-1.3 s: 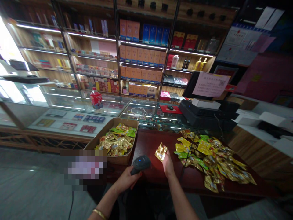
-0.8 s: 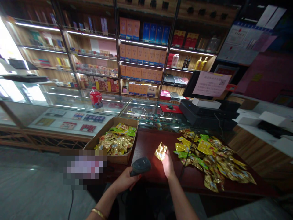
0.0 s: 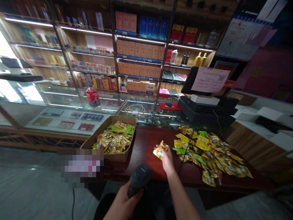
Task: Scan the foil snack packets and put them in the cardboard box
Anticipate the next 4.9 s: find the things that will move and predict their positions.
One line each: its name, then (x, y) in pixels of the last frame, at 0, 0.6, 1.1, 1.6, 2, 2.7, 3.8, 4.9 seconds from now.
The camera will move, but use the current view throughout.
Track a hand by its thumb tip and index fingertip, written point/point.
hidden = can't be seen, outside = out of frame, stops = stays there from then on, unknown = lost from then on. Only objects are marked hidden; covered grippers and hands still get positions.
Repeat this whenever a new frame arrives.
black barcode scanner: (139, 178) (141, 189) (140, 186) (148, 172) (152, 163) (150, 169) (132, 188) (135, 186)
gold foil snack packet: (160, 150) (159, 151) (159, 151) (159, 151) (159, 150) (159, 153) (159, 166) (159, 169)
left hand: (144, 190)/(141, 191) (143, 203)/(145, 197) (143, 199)/(144, 195) unknown
right hand: (162, 147)/(163, 144) (163, 148)/(164, 144) (163, 148)/(163, 145) (163, 148)/(162, 145) (162, 148)/(162, 144) (161, 149)/(162, 145) (160, 172)/(164, 169) (158, 174)/(160, 167)

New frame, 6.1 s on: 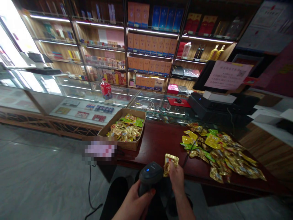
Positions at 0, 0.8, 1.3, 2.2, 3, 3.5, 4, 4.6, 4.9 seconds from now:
black barcode scanner: (150, 176) (150, 177) (142, 181) (134, 179) (147, 166) (152, 161) (143, 154) (140, 148) (140, 148)
gold foil snack packet: (170, 164) (170, 163) (169, 163) (169, 158) (168, 158) (167, 157) (159, 142) hidden hidden
green foil snack packet: (187, 146) (187, 146) (187, 146) (187, 146) (187, 146) (187, 146) (187, 146) (179, 144) (174, 144)
left hand: (156, 189)/(153, 188) (156, 189)/(152, 193) (147, 191)/(142, 197) (137, 189)/(136, 194) (151, 174)/(148, 177) (156, 168)/(153, 172) (149, 162)/(146, 162) (145, 154)/(143, 156) (145, 154)/(143, 156)

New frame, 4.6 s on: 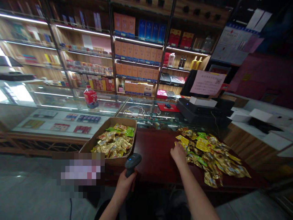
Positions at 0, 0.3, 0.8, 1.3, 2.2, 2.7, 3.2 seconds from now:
black barcode scanner: (132, 163) (132, 163) (137, 178) (142, 184) (142, 183) (143, 165) (144, 165)
green foil snack packet: (173, 153) (168, 153) (156, 160) (160, 159) (159, 159) (159, 160) (152, 138)
left hand: (138, 170)/(135, 172) (138, 170)/(135, 172) (145, 190)/(142, 191) (148, 196)/(144, 197) (148, 194)/(144, 198) (147, 175)/(145, 175) (146, 178)/(145, 174)
right hand: (173, 148)/(174, 142) (162, 157)/(159, 156) (160, 159)/(162, 150) (163, 158)/(163, 152) (163, 158)/(163, 152) (163, 157)/(167, 151) (154, 137)/(156, 134)

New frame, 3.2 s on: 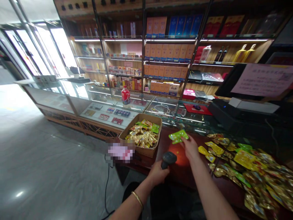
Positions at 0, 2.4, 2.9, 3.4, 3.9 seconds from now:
black barcode scanner: (168, 159) hidden (176, 167) (167, 156) (166, 153)
green foil snack packet: (178, 136) (145, 122) stops
yellow foil snack packet: (206, 153) (186, 154) (186, 154) (192, 153) hidden
right hand: (180, 135)/(182, 133) (187, 157)/(194, 148) (187, 157)/(194, 148) (193, 155)/(196, 152) (165, 125)/(169, 121)

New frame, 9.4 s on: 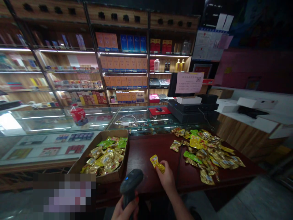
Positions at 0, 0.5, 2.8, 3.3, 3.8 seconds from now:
yellow foil snack packet: (157, 163) (157, 163) (109, 140) stops
gold foil snack packet: (176, 145) (176, 145) (162, 156) (158, 163) (159, 162)
right hand: (158, 166)/(160, 164) (158, 167)/(160, 164) (162, 156)/(163, 154) (159, 164)/(161, 159) (159, 165)/(162, 159)

